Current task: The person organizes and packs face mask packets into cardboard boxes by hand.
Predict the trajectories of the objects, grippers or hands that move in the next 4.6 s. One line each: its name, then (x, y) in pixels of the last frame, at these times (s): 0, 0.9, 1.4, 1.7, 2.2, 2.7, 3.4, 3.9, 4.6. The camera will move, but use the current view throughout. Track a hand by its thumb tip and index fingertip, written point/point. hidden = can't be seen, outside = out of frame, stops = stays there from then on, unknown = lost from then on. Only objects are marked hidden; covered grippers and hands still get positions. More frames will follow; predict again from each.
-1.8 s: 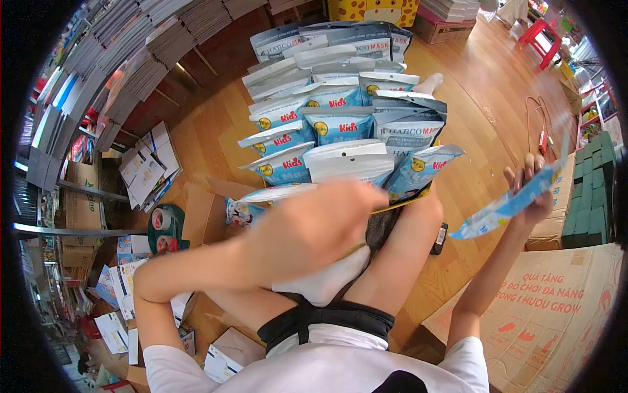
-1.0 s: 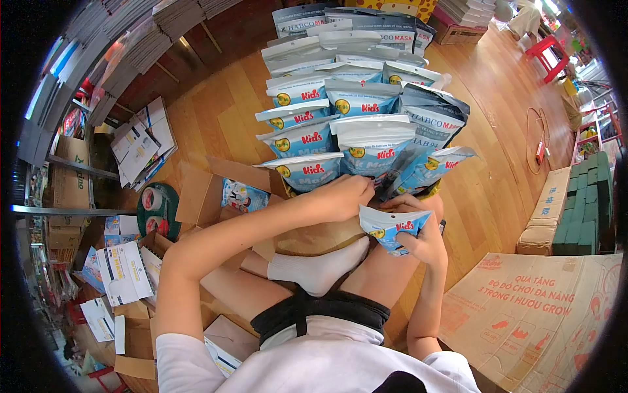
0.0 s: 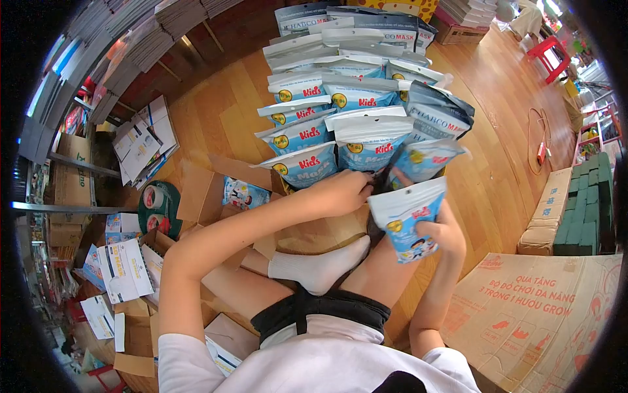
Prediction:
blue Kids mask packet: (409, 219) (435, 189) (416, 177) (390, 176) (385, 185) (370, 179) (366, 182) (380, 185) (380, 185)
blue Kids mask packet: (245, 194) (245, 194) (245, 194) (245, 194) (245, 194) (245, 194) (244, 194) (244, 198) (234, 212)
left hand: (369, 192)/(371, 185) (355, 194)/(368, 187) (347, 184)/(368, 172) (353, 191)/(372, 175) (360, 195)/(364, 170) (350, 234)/(352, 186) (343, 235)/(351, 188) (352, 235)/(363, 193) (346, 227)/(361, 192)
right hand: (420, 231)/(406, 180) (454, 200)/(460, 175) (405, 193)/(413, 157) (383, 189)/(386, 166) (401, 188)/(405, 172) (403, 231)/(421, 244) (257, 206)/(260, 195) (254, 208)/(259, 197) (249, 219)/(254, 201)

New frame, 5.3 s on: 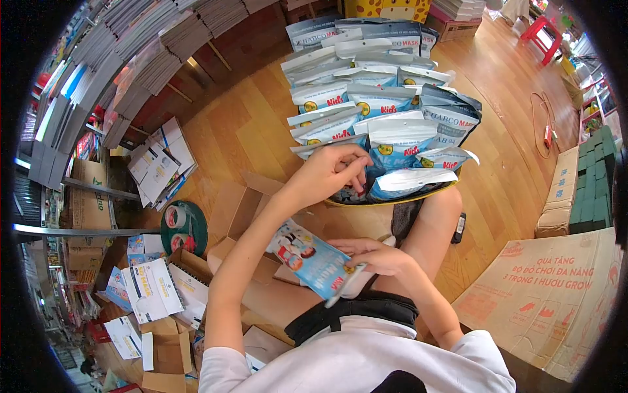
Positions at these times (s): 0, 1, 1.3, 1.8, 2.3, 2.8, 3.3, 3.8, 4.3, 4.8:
blue Kids mask packet: (312, 260) (470, 250) (515, 228) (489, 178) (449, 177) (458, 172) (446, 170) stops
left hand: (366, 164)/(370, 168) (447, 277)/(443, 243) (473, 208)/(473, 196) (449, 154)/(457, 155) (449, 149)/(462, 143) (405, 248)/(404, 229) (393, 206)/(394, 199) (387, 203)/(392, 198) (335, 205)/(318, 186) (307, 200)/(265, 178)
right hand: (347, 268)/(325, 245) (475, 272)/(483, 225) (520, 244)/(535, 219) (504, 189)/(505, 163) (472, 178)/(456, 157) (471, 176)/(468, 144) (464, 162)/(459, 152) (457, 160)/(450, 148) (406, 185)/(402, 165) (394, 204)/(402, 177)

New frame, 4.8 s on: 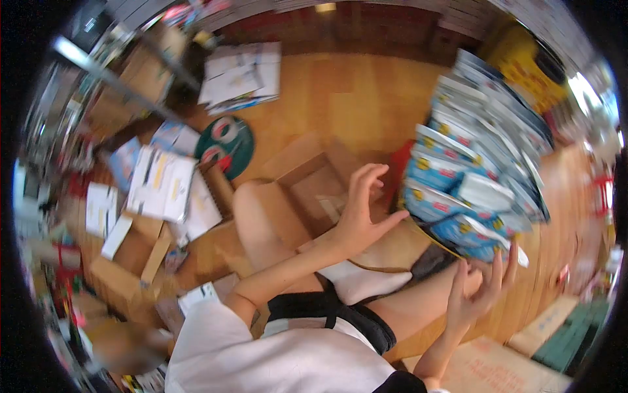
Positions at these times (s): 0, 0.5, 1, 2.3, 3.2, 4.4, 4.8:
yellow basket of mask packets: (471, 162) (471, 162) (471, 162) (471, 177) (457, 193) outside outside
blue Umino mask box: (319, 192) (321, 196) (235, 105) (207, 127) stops
left hand: (402, 210)/(384, 166) (288, 221)/(287, 220) (214, 152)/(221, 154) (391, 133)/(392, 142) (420, 139)/(414, 145) (456, 292)/(462, 284) outside
right hand: (468, 259)/(494, 246) (352, 263)/(358, 238) (367, 267)/(370, 246) (514, 248)/(507, 237) (515, 230)/(504, 217) outside outside

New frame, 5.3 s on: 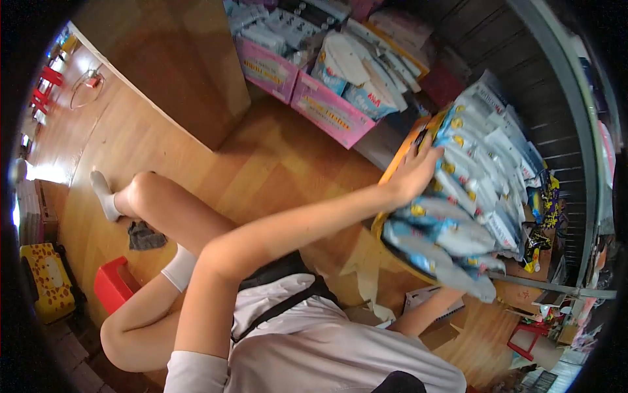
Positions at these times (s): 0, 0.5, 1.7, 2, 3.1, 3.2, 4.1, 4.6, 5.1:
yellow basket of mask packets: (461, 187) (455, 159) (447, 136) (458, 161) stops
gray cloth: (146, 236) (146, 236) (146, 236) (146, 236) (136, 242) (138, 247) (79, 345) (61, 280) (96, 237)
small red plastic stool: (116, 285) (116, 285) (116, 285) (116, 285) (116, 285) (116, 285) (72, 344) (66, 283) (91, 251)
left hand: (435, 147)/(427, 137) (418, 99)/(420, 105) (393, 201)/(399, 165) (301, 207)/(310, 180) (215, 361)/(215, 371) (213, 357)/(213, 369) (213, 360)/(216, 371) (212, 360)/(213, 373) (210, 355)/(208, 366)
right hand: (479, 251)/(467, 239) (479, 212)/(469, 201) (483, 183)/(474, 173) (505, 263)/(512, 238) (142, 255)/(135, 250) (132, 254)/(131, 249) (73, 353)/(72, 354) (52, 295)/(52, 284) (79, 242)/(86, 242)

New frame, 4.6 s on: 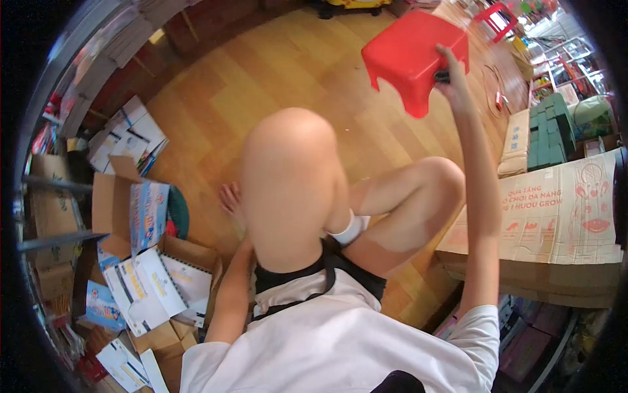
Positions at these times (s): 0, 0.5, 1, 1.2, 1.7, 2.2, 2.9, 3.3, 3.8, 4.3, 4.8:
blue Umino mask box: (129, 211) (129, 211) (129, 211) (129, 211) (129, 211) (130, 205) (209, 98) (309, 138) (303, 157) (299, 152) (319, 112)
gray cloth: (443, 76) (417, 110) (416, 115) (414, 112) (419, 133) (430, 139) stops
small red plastic stool: (415, 57) (399, 85) (399, 86) (399, 86) (404, 83) stops
left hand: (247, 189)/(228, 183) (252, 188)/(236, 176) (246, 188)/(232, 181) (245, 204)/(230, 202) (284, 297)/(278, 289) (147, 231)/(116, 237) (177, 147)/(140, 135) (284, 167)/(265, 159) (299, 180)/(277, 176) (294, 152)/(247, 142) (378, 170)/(331, 138)
right hand: (437, 44)/(435, 44) (422, 85)/(413, 87) (424, 88)/(408, 90) (424, 90)/(405, 93) (426, 121)/(430, 119) (384, 128)/(386, 108) (378, 99)/(367, 76) (362, 111)/(354, 90) (347, 156)/(337, 123) (355, 147)/(346, 112) (370, 140)/(362, 107)

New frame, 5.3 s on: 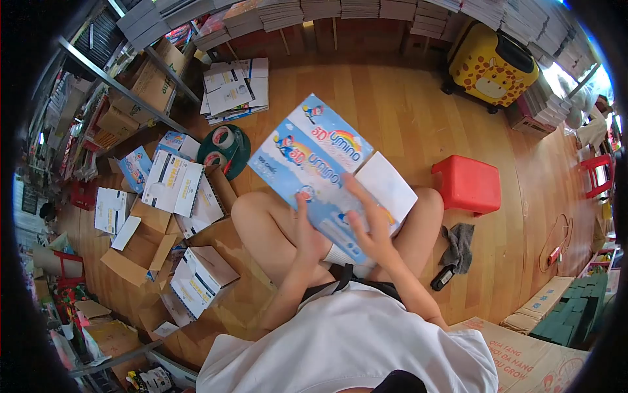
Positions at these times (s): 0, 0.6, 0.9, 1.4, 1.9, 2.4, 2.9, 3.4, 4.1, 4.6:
blue Umino mask box: (329, 177) (334, 179) (351, 186) (478, 194) (474, 185) (471, 187) (470, 187) (475, 184) stops
white 5D mask box: (173, 183) (173, 183) (173, 183) (173, 183) (173, 183) (173, 183) (170, 181) (244, 121) (365, 193) (361, 165)
left hand: (299, 197)/(310, 186) (293, 183)/(305, 175) (316, 181)/(321, 175) (307, 197)/(312, 192) (302, 200)/(306, 195) (175, 210)/(162, 220) (170, 201)/(163, 206) (195, 180)/(176, 152) (313, 200)/(295, 174) (347, 211)/(336, 180)
right hand: (351, 214)/(354, 181) (409, 174)/(366, 177) (387, 190)/(386, 174) (493, 204)/(498, 204) (481, 201)/(482, 205) (509, 223)/(510, 226) (495, 210)/(496, 202) (460, 185)/(458, 166) (393, 201)/(404, 183) (380, 204)/(387, 190)

